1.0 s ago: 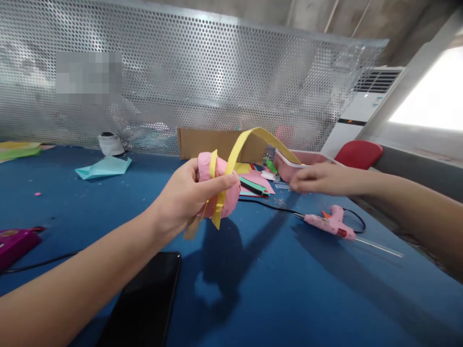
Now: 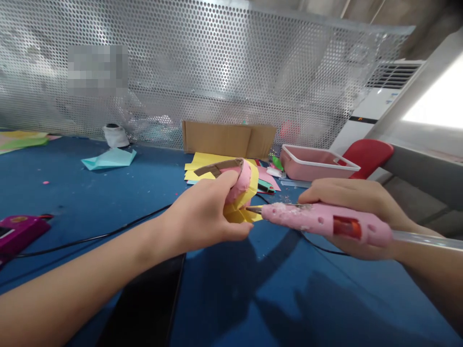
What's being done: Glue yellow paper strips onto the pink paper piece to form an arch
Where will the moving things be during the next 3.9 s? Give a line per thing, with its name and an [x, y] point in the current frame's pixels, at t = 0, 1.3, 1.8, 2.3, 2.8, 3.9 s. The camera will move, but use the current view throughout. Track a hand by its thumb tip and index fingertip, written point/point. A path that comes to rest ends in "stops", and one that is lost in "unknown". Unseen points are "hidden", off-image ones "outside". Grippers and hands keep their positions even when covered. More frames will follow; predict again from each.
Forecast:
pink paper dome with yellow trim and cardboard tabs: [241, 187] [243, 189] [244, 186] [242, 182] [228, 192] [238, 210]
long yellow paper strip: [253, 216] [243, 223] [246, 222] [284, 206] [289, 159] [337, 155]
pink hot glue gun: [329, 223] [315, 236] [327, 233] hidden hidden hidden
left hand: [250, 223]/[230, 203] [247, 229]/[232, 207] [251, 227]/[230, 204] [253, 218]/[230, 202] [246, 169]/[247, 170] [248, 167]/[257, 185]
right hand: [313, 216]/[302, 211] [307, 217]/[308, 222] [317, 226]/[327, 230] unknown

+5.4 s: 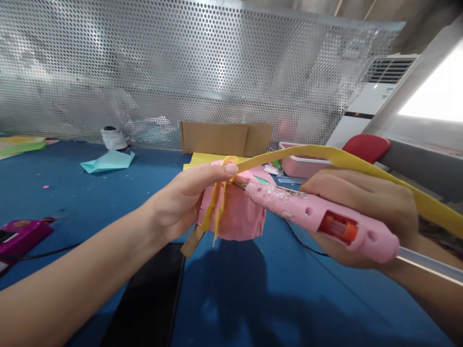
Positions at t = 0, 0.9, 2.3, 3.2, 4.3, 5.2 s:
pink paper dome with yellow trim and cardboard tabs: [233, 206] [232, 204] [208, 176] [229, 183] [227, 186] [232, 187]
long yellow paper strip: [326, 152] [323, 150] [240, 125] [288, 148] [276, 151] [281, 157]
pink hot glue gun: [322, 218] [314, 224] hidden hidden hidden hidden
left hand: [244, 169]/[255, 181] [246, 166]/[258, 184] [198, 147]/[208, 152] [253, 212]/[227, 199] [252, 216]/[224, 204] [254, 221]/[231, 202]

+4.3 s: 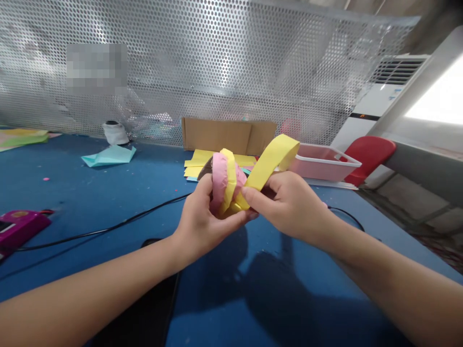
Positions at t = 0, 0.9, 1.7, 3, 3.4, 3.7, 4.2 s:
pink paper dome with yellow trim and cardboard tabs: [227, 182] [233, 183] [234, 185] [237, 187] [239, 198] [241, 194] [245, 197]
long yellow paper strip: [281, 147] [285, 152] [296, 152] [247, 176] [332, 170] [342, 200] [280, 153]
left hand: [253, 214]/[224, 200] [255, 219]/[231, 198] [252, 225]/[236, 188] [251, 191]/[242, 174] [254, 187]/[247, 186] [254, 185]/[249, 202] [236, 168]/[250, 168]
right hand: [246, 191]/[249, 206] [248, 189]/[260, 206] [254, 185]/[261, 198] [260, 181]/[255, 186] [261, 190]/[249, 203] [263, 202]/[254, 210] [280, 164]/[271, 160]

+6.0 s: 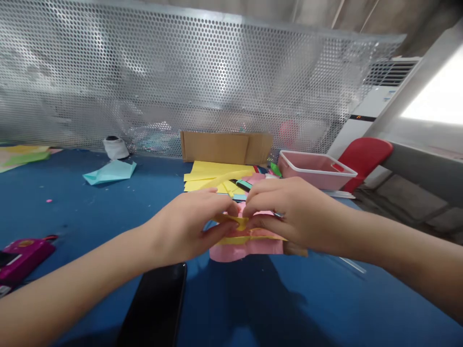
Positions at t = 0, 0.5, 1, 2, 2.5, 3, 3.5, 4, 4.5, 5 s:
pink paper dome with yellow trim and cardboard tabs: [245, 241] [246, 213] [239, 217] [228, 208] [217, 197] [212, 184] [220, 188] [226, 199] [223, 200] [224, 206]
long yellow paper strip: [221, 180] [219, 163] [197, 182] [234, 157] [248, 154] [250, 151] [261, 151] [257, 160] [253, 160] [262, 163]
left hand: [232, 223]/[237, 220] [232, 201]/[244, 196] [243, 225]/[252, 221] [242, 209]/[257, 216] [268, 240]/[260, 210] [256, 217]/[240, 207] [248, 223]/[239, 212] [250, 237]/[238, 216] [248, 237]/[241, 210] [246, 244]/[237, 225]
right hand: [248, 217]/[245, 226] [247, 199]/[252, 206] [247, 208]/[259, 216] [252, 205]/[260, 215] [244, 204]/[250, 219] [237, 193]/[248, 214] [249, 171]/[270, 191] [243, 183]/[249, 198] [239, 188]/[238, 187] [255, 189]/[242, 180]

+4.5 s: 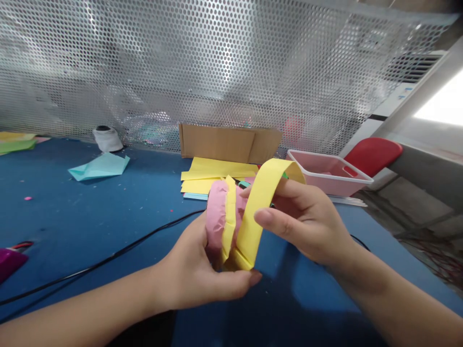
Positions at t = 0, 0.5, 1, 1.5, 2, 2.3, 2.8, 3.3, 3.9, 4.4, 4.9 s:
pink paper dome with yellow trim and cardboard tabs: [226, 220] [226, 228] [229, 233] [217, 218] [223, 213] [220, 213] [218, 216] [215, 218] [212, 217] [216, 211] [279, 227]
long yellow paper strip: [270, 172] [283, 177] [280, 182] [248, 161] [251, 153] [249, 151] [246, 153] [249, 150] [248, 150] [236, 146] [244, 138]
left hand: [258, 277]/[249, 235] [255, 290]/[242, 255] [256, 303]/[249, 258] [249, 259]/[238, 238] [234, 225]/[239, 257] [236, 232]/[248, 262] [239, 238]/[256, 240] [236, 240]/[254, 235] [240, 238]/[256, 241] [242, 249]/[248, 227] unknown
right hand: [252, 215]/[249, 212] [274, 219]/[255, 201] [267, 220]/[259, 211] [233, 251]/[249, 246] [250, 228]/[258, 237] [254, 224]/[256, 231] [252, 230]/[249, 231] [252, 229]/[250, 237] [250, 224]/[245, 229] [259, 205]/[244, 213] [285, 187]/[286, 197]

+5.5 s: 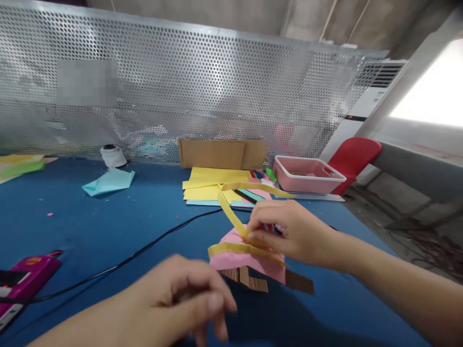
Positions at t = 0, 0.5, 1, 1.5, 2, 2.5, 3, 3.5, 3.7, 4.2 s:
pink paper dome with yellow trim and cardboard tabs: [245, 256] [248, 254] [247, 246] [252, 250] [256, 247] [256, 250] [258, 248] [261, 255] [260, 257] [260, 252]
long yellow paper strip: [222, 191] [218, 216] [210, 216] [142, 224] [141, 217] [138, 212] [144, 213] [150, 206] [156, 203] [177, 200]
left hand: [224, 289]/[237, 309] [220, 226]/[210, 225] [184, 233]/[193, 216] [246, 229]/[242, 235] [237, 234]/[233, 239] [238, 234]/[233, 244] [245, 230]/[238, 240] [255, 226]/[246, 238] stops
right hand: [249, 233]/[253, 240] [263, 241]/[264, 249] [261, 228]/[264, 238] [265, 229]/[269, 237] [273, 230]/[271, 239] [263, 230]/[270, 237] [262, 226]/[273, 235] [263, 227]/[271, 238] [263, 229]/[272, 239] [266, 227]/[268, 232]

